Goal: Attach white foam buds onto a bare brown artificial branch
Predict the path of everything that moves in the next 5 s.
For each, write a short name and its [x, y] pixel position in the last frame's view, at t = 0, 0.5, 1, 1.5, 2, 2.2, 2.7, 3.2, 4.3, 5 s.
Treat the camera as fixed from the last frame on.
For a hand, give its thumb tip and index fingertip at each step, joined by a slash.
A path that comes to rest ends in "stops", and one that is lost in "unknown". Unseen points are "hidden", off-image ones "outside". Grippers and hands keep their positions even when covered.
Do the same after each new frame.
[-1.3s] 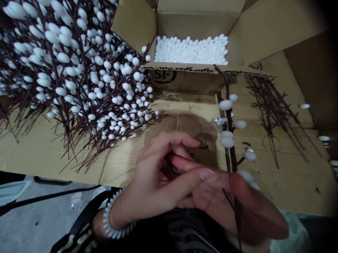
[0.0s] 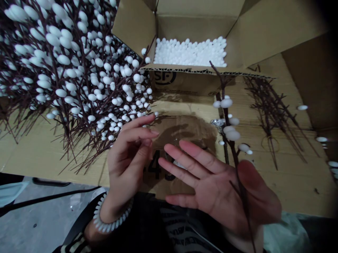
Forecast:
brown branch with white foam buds: [233, 151] [233, 151] [231, 151] [232, 152] [227, 151] [226, 151] [226, 151] [230, 150] [232, 148] [236, 146]
left hand: [151, 142]/[153, 135] [158, 148]/[150, 126] [150, 141]/[136, 122] [148, 146]/[130, 124] [159, 156]/[153, 136] [170, 166]/[175, 159] [179, 172]/[182, 171] [184, 199]/[172, 183] [195, 220]/[184, 204] [191, 206]/[177, 198]
right hand: [243, 150]/[183, 142] [242, 148]/[186, 141] [238, 151]/[184, 144] [232, 158]/[179, 153] [223, 152]/[197, 167] [224, 152]/[200, 168] [225, 152]/[205, 173] [233, 155]/[225, 175] [236, 147]/[227, 163] [245, 144]/[230, 157]

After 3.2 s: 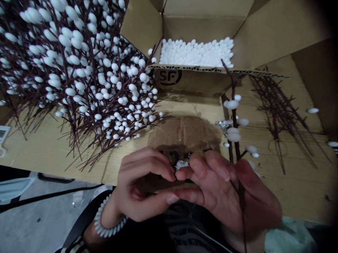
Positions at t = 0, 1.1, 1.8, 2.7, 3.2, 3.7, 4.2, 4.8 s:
brown branch with white foam buds: [238, 151] [240, 150] [244, 147] [254, 153] [247, 146] [251, 147] [256, 144] [250, 163]
left hand: [189, 199]/[177, 183] [200, 221]/[189, 205] [196, 207]/[182, 198] [206, 216]/[199, 196] [197, 191]/[196, 184] [193, 187]/[194, 180] [216, 219]/[208, 190] outside/[214, 199]
right hand: [240, 156]/[232, 176] [243, 149]/[235, 164] [253, 146]/[238, 158] [275, 148]/[223, 137] [268, 138]/[214, 123] [266, 136]/[219, 122] [271, 131]/[211, 107] [253, 139]/[212, 116]

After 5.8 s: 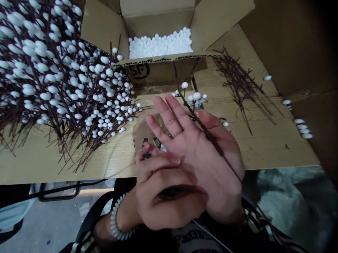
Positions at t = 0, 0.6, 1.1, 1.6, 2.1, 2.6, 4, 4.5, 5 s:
brown branch with white foam buds: [200, 123] [196, 124] [196, 123] [196, 121] [195, 119] [191, 122] [191, 123] [193, 122] [197, 118]
right hand: [202, 105]/[171, 93] [196, 106]/[167, 95] [196, 106]/[166, 97] [196, 104]/[167, 93] [194, 104]/[172, 90] [190, 109]/[167, 95] [198, 105]/[167, 91] [213, 99]/[169, 86] [208, 100]/[181, 89]

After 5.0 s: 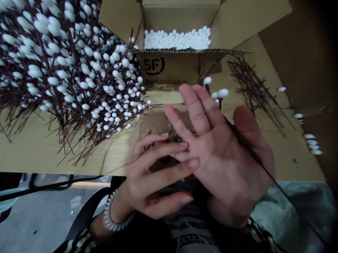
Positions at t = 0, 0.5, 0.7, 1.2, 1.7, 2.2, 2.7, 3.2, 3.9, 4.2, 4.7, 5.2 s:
brown branch with white foam buds: [228, 122] [223, 120] [224, 121] [227, 118] [222, 112] [218, 111] [223, 114] [228, 107] [264, 100] [256, 106] [248, 117] [233, 115]
left hand: [189, 197]/[187, 173] [211, 192]/[205, 165] [209, 190]/[200, 165] [202, 184]/[196, 161] [194, 171]/[191, 156] [184, 163]/[166, 176] [187, 161]/[173, 164] [184, 150]/[178, 153] [176, 138]/[182, 144] [192, 149]/[187, 146] [186, 148]/[193, 145] [189, 150]/[197, 147]
right hand: [240, 104]/[221, 88] [232, 101]/[206, 85] [236, 101]/[201, 85] [232, 102]/[201, 86] [229, 99]/[197, 83] [218, 105]/[187, 86] [217, 121]/[186, 96] [218, 129]/[182, 96] [198, 127]/[177, 117] [200, 124]/[183, 128] [186, 140]/[183, 142] [190, 141]/[186, 141]

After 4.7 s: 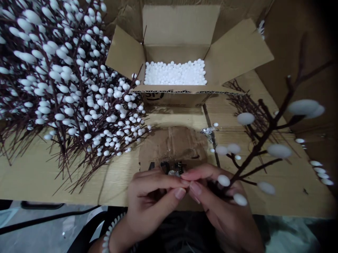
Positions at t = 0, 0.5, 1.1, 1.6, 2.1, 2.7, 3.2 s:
brown branch with white foam buds: [247, 162] [232, 159] [246, 164] [246, 166] [241, 168] [249, 179] [250, 178]
left hand: [187, 189]/[194, 187] [189, 195]/[198, 188] [181, 191]/[191, 184] [183, 194]/[193, 183] [181, 199]/[193, 191] [182, 200]/[184, 201] [181, 200]/[182, 202]
right hand: [187, 179]/[184, 179] [191, 183]/[187, 180] [186, 185]/[186, 181] [188, 187]/[190, 184] [189, 187]/[187, 185] [178, 192]/[175, 189] [180, 194]/[176, 190]

